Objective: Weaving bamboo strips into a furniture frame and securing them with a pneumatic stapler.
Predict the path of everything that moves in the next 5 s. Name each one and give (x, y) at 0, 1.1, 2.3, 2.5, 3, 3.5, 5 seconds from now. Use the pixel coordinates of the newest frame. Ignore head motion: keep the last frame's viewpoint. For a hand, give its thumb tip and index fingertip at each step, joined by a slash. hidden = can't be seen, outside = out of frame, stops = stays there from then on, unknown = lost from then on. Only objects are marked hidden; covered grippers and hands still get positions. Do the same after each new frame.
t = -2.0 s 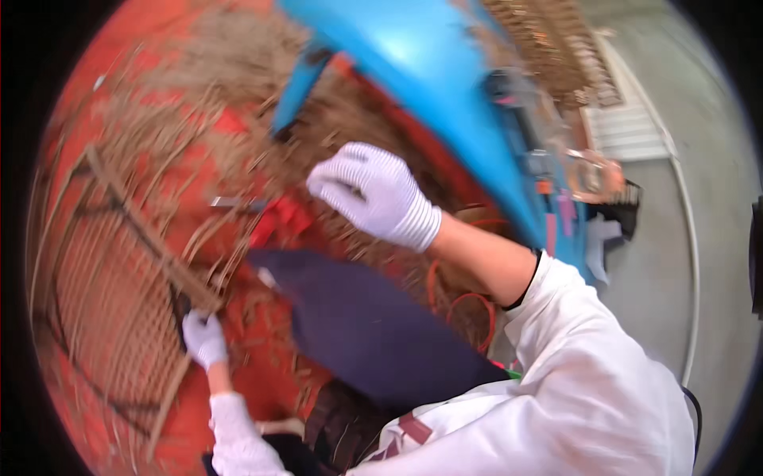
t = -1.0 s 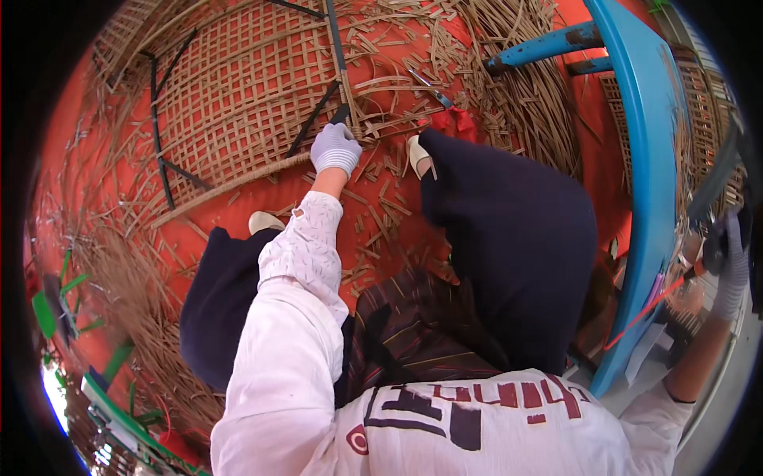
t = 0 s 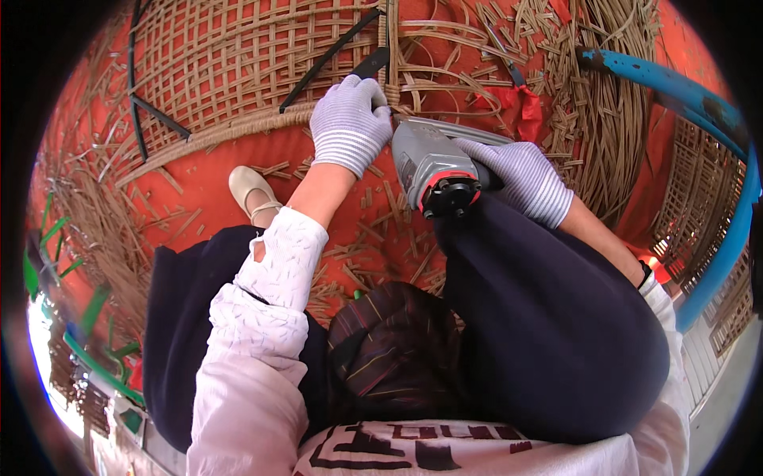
woven rattan furniture frame: (256, 62) (257, 68) (249, 77) stops

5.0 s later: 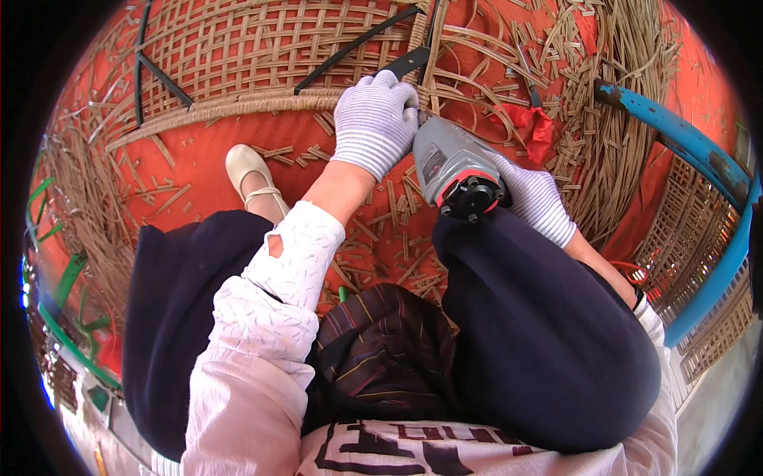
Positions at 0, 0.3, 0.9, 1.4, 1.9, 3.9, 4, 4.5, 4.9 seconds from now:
woven rattan furniture frame: (274, 48) (273, 50) (269, 48) (258, 53) (254, 54) (263, 49) (263, 46) (271, 32) (272, 15)
gray pneumatic stapler: (455, 167) (457, 166) (456, 164) (453, 156) (464, 158) (483, 140) (535, 140) (619, 204) (644, 284)
left hand: (409, 105)/(409, 104) (410, 105)/(409, 104) (336, 65)/(333, 65) (336, 69)/(327, 74) (333, 70)/(329, 71) (334, 70)/(329, 72) (337, 70)/(330, 71) (406, 105)/(371, 63) (372, 87)/(352, 67)
right hand: (481, 207)/(482, 151) (482, 206)/(482, 152) (483, 197)/(484, 153) (484, 187)/(488, 147) (488, 189)/(490, 145) (485, 178)/(492, 148) (522, 179)/(530, 162) (582, 228)/(588, 214) (606, 296)/(616, 270)

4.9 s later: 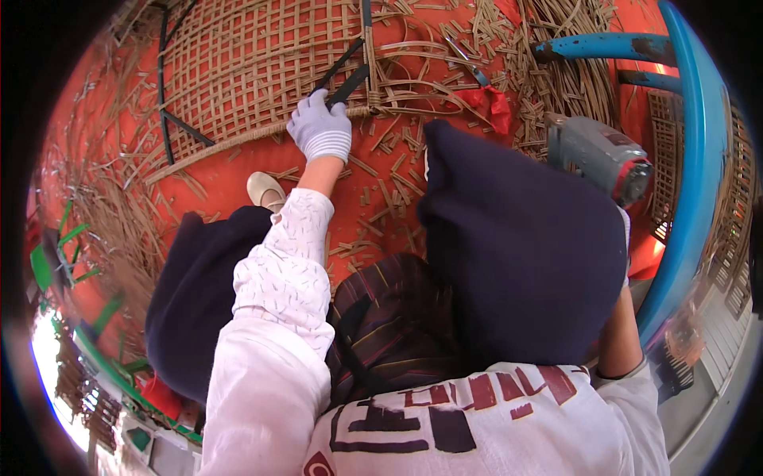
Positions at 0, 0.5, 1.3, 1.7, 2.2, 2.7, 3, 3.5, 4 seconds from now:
woven rattan furniture frame: (260, 69) (254, 56) (259, 63) (263, 78) (263, 76) (261, 64) (262, 57) (263, 59) (277, 46)
gray pneumatic stapler: (596, 161) (718, 323) (713, 251) stops
left hand: (340, 104)/(323, 93) (363, 137)/(353, 136) (344, 128)/(328, 108) (353, 124)/(334, 93) (356, 123)/(338, 92) (367, 121)/(342, 87) (377, 123)/(343, 78) (374, 125)/(345, 74) (378, 131)/(367, 93)
right hand: (580, 203)/(584, 179) (735, 325)/(731, 312) (619, 161)/(610, 140) (398, 132)/(397, 110) (377, 131)/(380, 131) (371, 134)/(376, 134) (372, 136)/(378, 136) (393, 137)/(388, 139) (401, 142)/(396, 142)

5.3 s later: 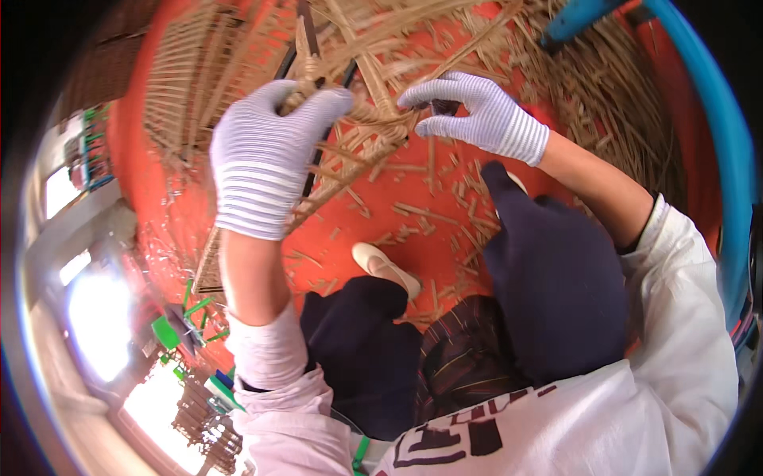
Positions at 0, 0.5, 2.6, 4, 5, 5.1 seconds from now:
woven rattan furniture frame: (316, 125) outside (368, 471) (348, 467) (339, 452) (338, 451)
right hand: (422, 132)/(405, 100) outside unknown

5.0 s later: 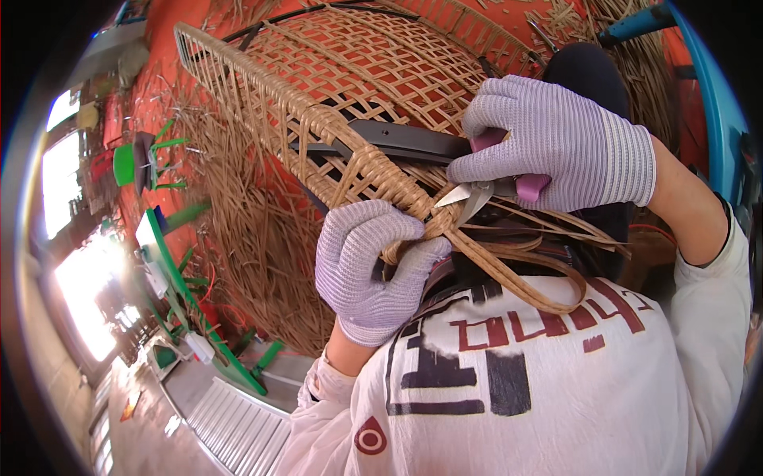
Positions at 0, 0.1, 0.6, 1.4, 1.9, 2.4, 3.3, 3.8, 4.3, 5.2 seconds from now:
woven rattan furniture frame: (358, 101) (357, 101) (351, 97) (348, 96) (347, 96) (348, 97) (349, 94) (345, 97) (366, 96) (373, 110)
pink-handled snips: (491, 181) (491, 180) (484, 184) (493, 183) (496, 186) (498, 185) (497, 183) (567, 111) hidden (729, 292)
left hand: (443, 241)/(411, 226) (444, 240)/(412, 227) (444, 243)/(412, 230) (446, 245)/(414, 231) (446, 244)/(415, 229) (446, 243)/(416, 230) (445, 242)/(420, 229) (442, 239)/(419, 227) (415, 228)/(400, 213) (424, 223)/(417, 183)
right hand: (510, 175)/(467, 169) (509, 172)/(467, 169) (495, 180)/(455, 176) (512, 207)/(461, 177) (518, 219)/(475, 172) (521, 220)/(490, 165) (519, 214)/(500, 157) (546, 184)/(528, 94) unknown

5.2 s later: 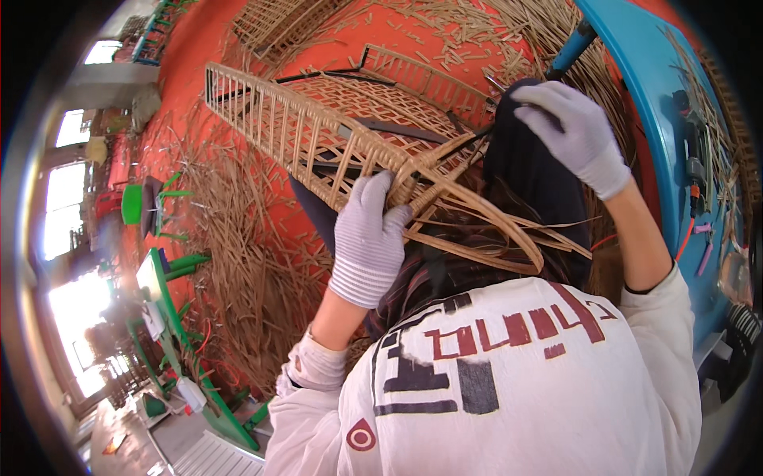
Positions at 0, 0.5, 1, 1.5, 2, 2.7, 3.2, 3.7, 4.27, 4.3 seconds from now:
woven rattan furniture frame: (358, 125) (348, 28) outside (359, 43) (365, 28) (336, 24) (330, 30) (342, 31) (383, 24) (378, 24)
left hand: (396, 207)/(388, 174) outside (447, 17)/outside (365, 112)/(352, 88) (394, 114)/(359, 83) (369, 111)/(353, 73) (368, 106)/(351, 74) (372, 102)/(359, 69) (411, 118)/(381, 106) (406, 119)/(376, 108)
right hand: (523, 111)/(522, 93) (437, 45)/(440, 37) (464, 82)/(464, 85) (449, 102)/(450, 104) (503, 30)/(500, 6) (411, 88)/(375, 69) (405, 84)/(370, 70) (402, 59)/(386, 53) (514, 1)/outside (531, 2)/(524, 0)

